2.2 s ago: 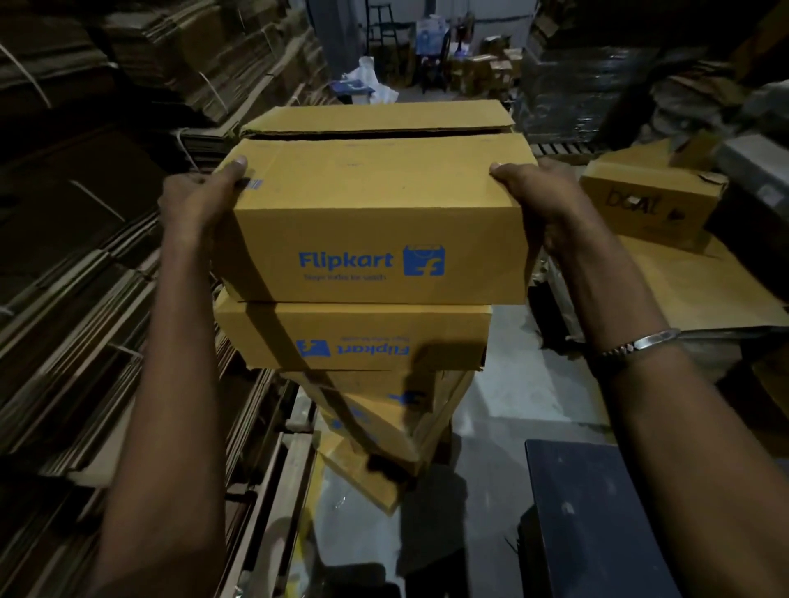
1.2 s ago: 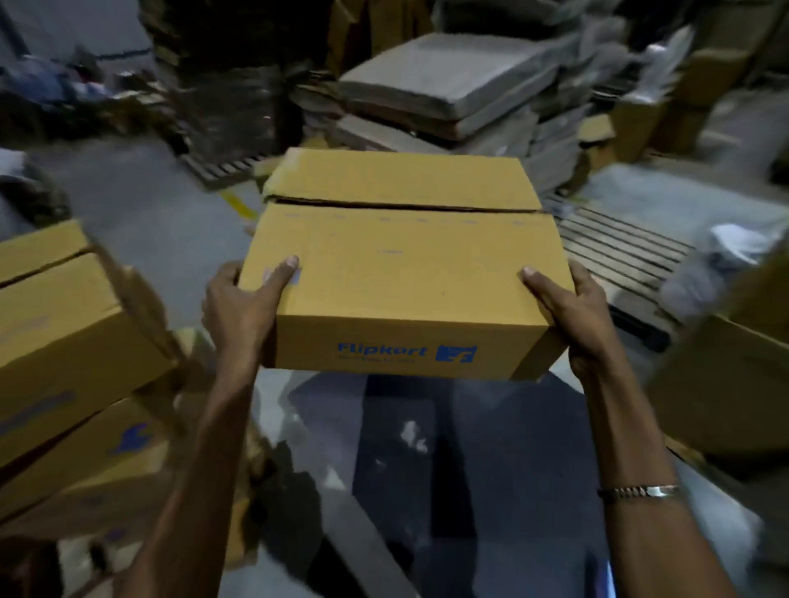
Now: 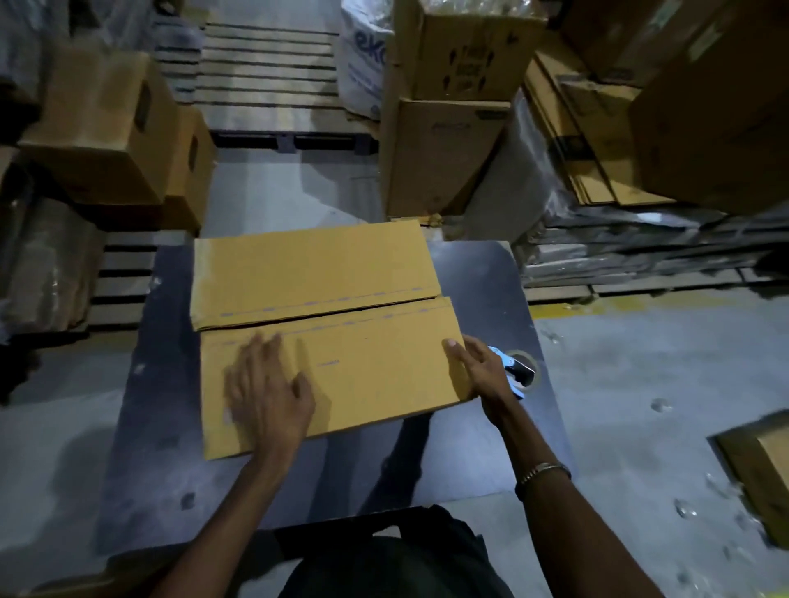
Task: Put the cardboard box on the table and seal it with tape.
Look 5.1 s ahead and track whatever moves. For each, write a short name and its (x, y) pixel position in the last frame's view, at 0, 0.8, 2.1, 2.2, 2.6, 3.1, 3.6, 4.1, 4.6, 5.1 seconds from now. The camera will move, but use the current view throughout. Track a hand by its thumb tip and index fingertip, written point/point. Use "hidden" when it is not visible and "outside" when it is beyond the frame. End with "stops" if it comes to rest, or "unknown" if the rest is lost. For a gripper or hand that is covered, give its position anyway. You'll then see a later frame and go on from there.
yellow Flipkart cardboard box: (323, 330) (342, 330) stops
blue tape dispenser: (514, 370) (511, 364) (254, 326) (239, 319) (227, 312) (224, 310) (226, 311) (278, 307) (387, 298) (392, 304)
left hand: (295, 375)/(272, 340) (386, 333)/(355, 309) (196, 332)/(197, 329) (186, 330)/(184, 324) (199, 342)/(196, 336) (184, 329)/(178, 326) (197, 322)/(208, 327) (211, 316)/(218, 322) (212, 317)/(217, 324) (301, 324)/(270, 302)
right hand: (451, 342)/(453, 341) (505, 381)/(508, 370) (273, 326)/(290, 325) (257, 322)/(278, 319) (243, 309)/(265, 308) (229, 307)/(267, 309) (226, 316)/(277, 302) (272, 308)/(321, 304) (380, 297)/(424, 295) (374, 307)/(406, 306)

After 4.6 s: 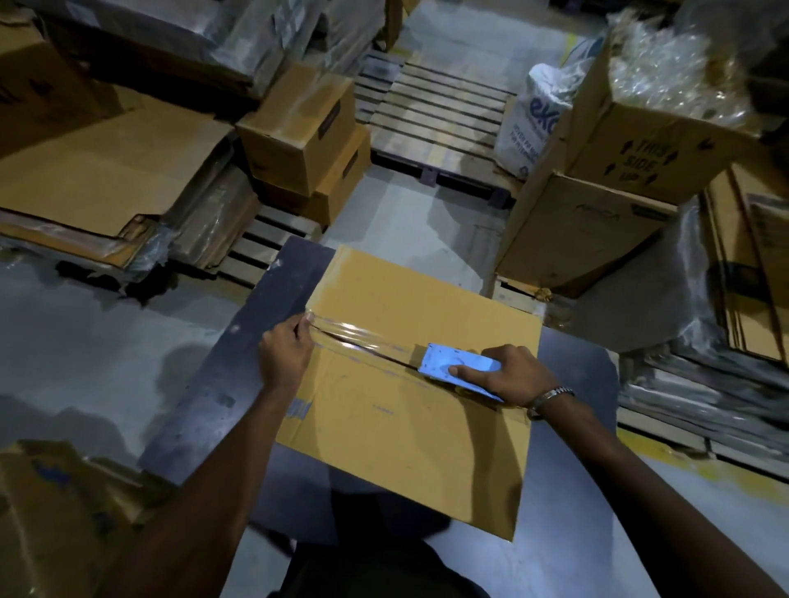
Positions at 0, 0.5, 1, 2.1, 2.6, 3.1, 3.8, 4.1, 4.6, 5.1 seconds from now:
blue tape dispenser: (460, 371) (457, 376) (463, 376) (519, 398) (584, 429) (594, 448) (585, 456) (565, 453) (571, 463) (592, 476)
left hand: (303, 315)/(304, 322) (371, 353)/(354, 321) (436, 411)/(418, 356) (533, 448)/(473, 374) (534, 450)/(474, 374) (564, 476)/(540, 401) (527, 460)/(532, 405) (527, 459)/(529, 401) (530, 458)/(529, 401) (534, 458)/(528, 400)
right hand: (454, 365)/(500, 382) (444, 371)/(476, 383) (454, 372)/(494, 384) (504, 393)/(538, 403) (582, 427)/(623, 448) (596, 447)/(624, 468) (590, 454)/(595, 472) (567, 446)/(573, 465) (576, 448)/(580, 474) (590, 478)/(601, 496)

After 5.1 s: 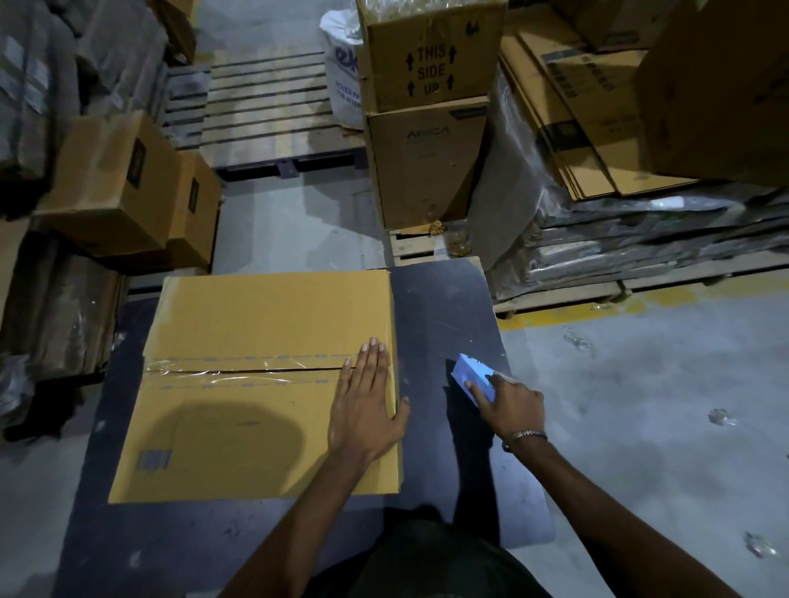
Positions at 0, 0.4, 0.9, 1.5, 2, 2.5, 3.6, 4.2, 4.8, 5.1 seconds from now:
yellow Flipkart cardboard box: (265, 380) (265, 380) (265, 380) (265, 380) (267, 381) (258, 384) (242, 429) stops
blue tape dispenser: (478, 380) (479, 397) (482, 403) (482, 403) (482, 403) (482, 403) (476, 394) (395, 365) (356, 343) (354, 322)
left hand: (402, 397)/(377, 349) (382, 384)/(363, 349) (371, 400)/(364, 354) (359, 377)/(335, 348) (212, 361)/(147, 360) (187, 350)/(137, 336) (361, 372)/(356, 342) (357, 337)/(369, 337) (338, 296)/(340, 298) (338, 271)/(332, 279)
right hand: (471, 384)/(491, 392) (468, 408)/(481, 409) (360, 365)/(392, 343) (373, 355)/(399, 336) (372, 356)/(392, 344) (344, 365)/(372, 354) (473, 414)/(479, 406) (393, 388)/(408, 371) (346, 345)/(358, 356) (342, 315)/(351, 332)

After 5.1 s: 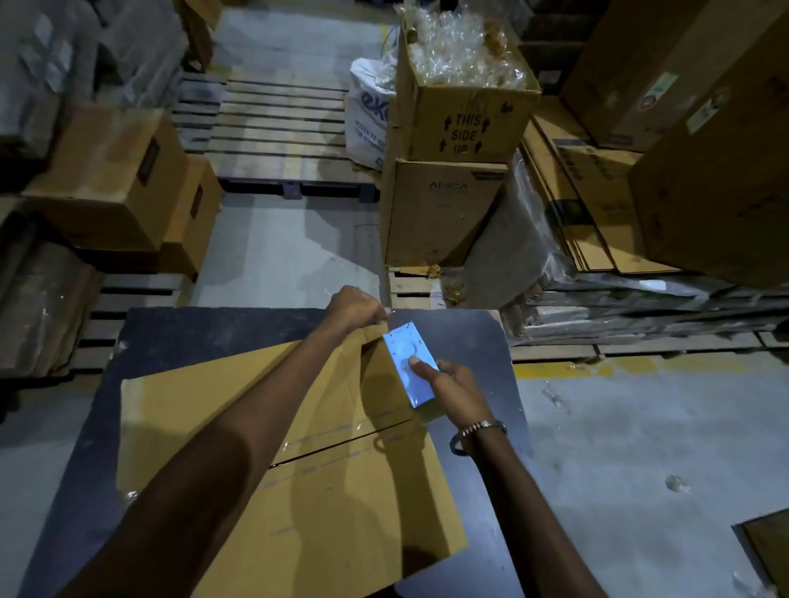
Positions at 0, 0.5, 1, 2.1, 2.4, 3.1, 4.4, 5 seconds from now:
blue tape dispenser: (414, 366) (409, 350) (404, 351) (438, 436) (469, 518) (485, 573) outside outside
left hand: (391, 311)/(382, 317) (380, 320)/(360, 327) (394, 317)/(381, 322) (417, 379)/(414, 353) (415, 379)/(418, 351) (440, 434)/(439, 398) (467, 481)/(465, 441) (400, 585)/(392, 498)
right hand: (411, 359)/(410, 376) (403, 341)/(409, 355) (400, 324)/(418, 354) (437, 415)/(453, 456) (470, 491)/(473, 534) (489, 554)/(498, 587) (487, 595)/outside outside

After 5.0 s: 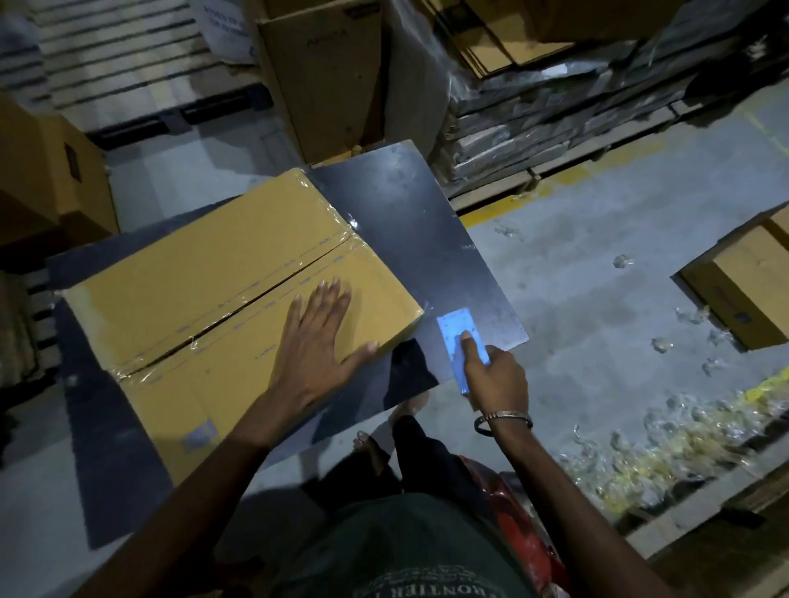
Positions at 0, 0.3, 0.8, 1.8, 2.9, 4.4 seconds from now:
yellow Flipkart cardboard box: (240, 321) (245, 321) (272, 301) stops
blue tape dispenser: (462, 349) (408, 315) (349, 278) (141, 313) (68, 335) (151, 401)
left hand: (368, 341)/(342, 288) (340, 382)/(326, 328) (327, 307)/(338, 291) (117, 308)/(148, 307) (109, 310)/(115, 321) (151, 326)/(150, 292)
right hand: (470, 333)/(468, 367) (418, 307)/(431, 342) (357, 261)/(403, 284) (175, 294)/(199, 315) (85, 315)/(138, 338) (155, 378)/(216, 380)

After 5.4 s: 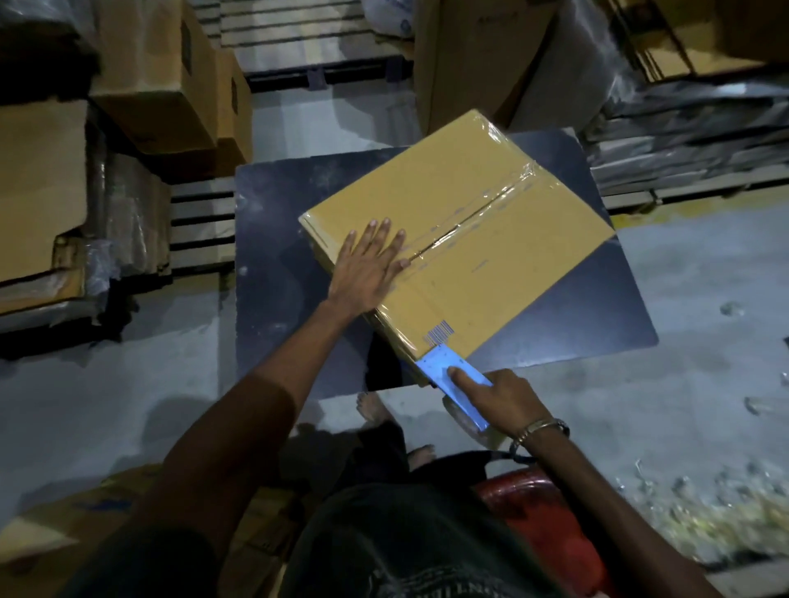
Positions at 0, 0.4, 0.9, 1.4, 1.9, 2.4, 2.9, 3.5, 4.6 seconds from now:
blue tape dispenser: (456, 387) (458, 393) (489, 432) (468, 415) (523, 405) (590, 319) (600, 326) stops
left hand: (403, 260)/(398, 230) (442, 306)/(440, 270) (441, 303)/(439, 267) (444, 303)/(441, 268) (444, 305)/(440, 268) (443, 305)/(439, 267) (445, 304)/(440, 267) (441, 301)/(440, 266) (392, 274)/(350, 290)
right hand: (452, 370)/(479, 410) (455, 374)/(482, 411) (491, 419)/(522, 465) (467, 395)/(483, 428) (522, 387)/(534, 421) (587, 332)/(595, 340) (533, 330)/(556, 319) (427, 383)/(450, 310) (458, 379)/(453, 309)

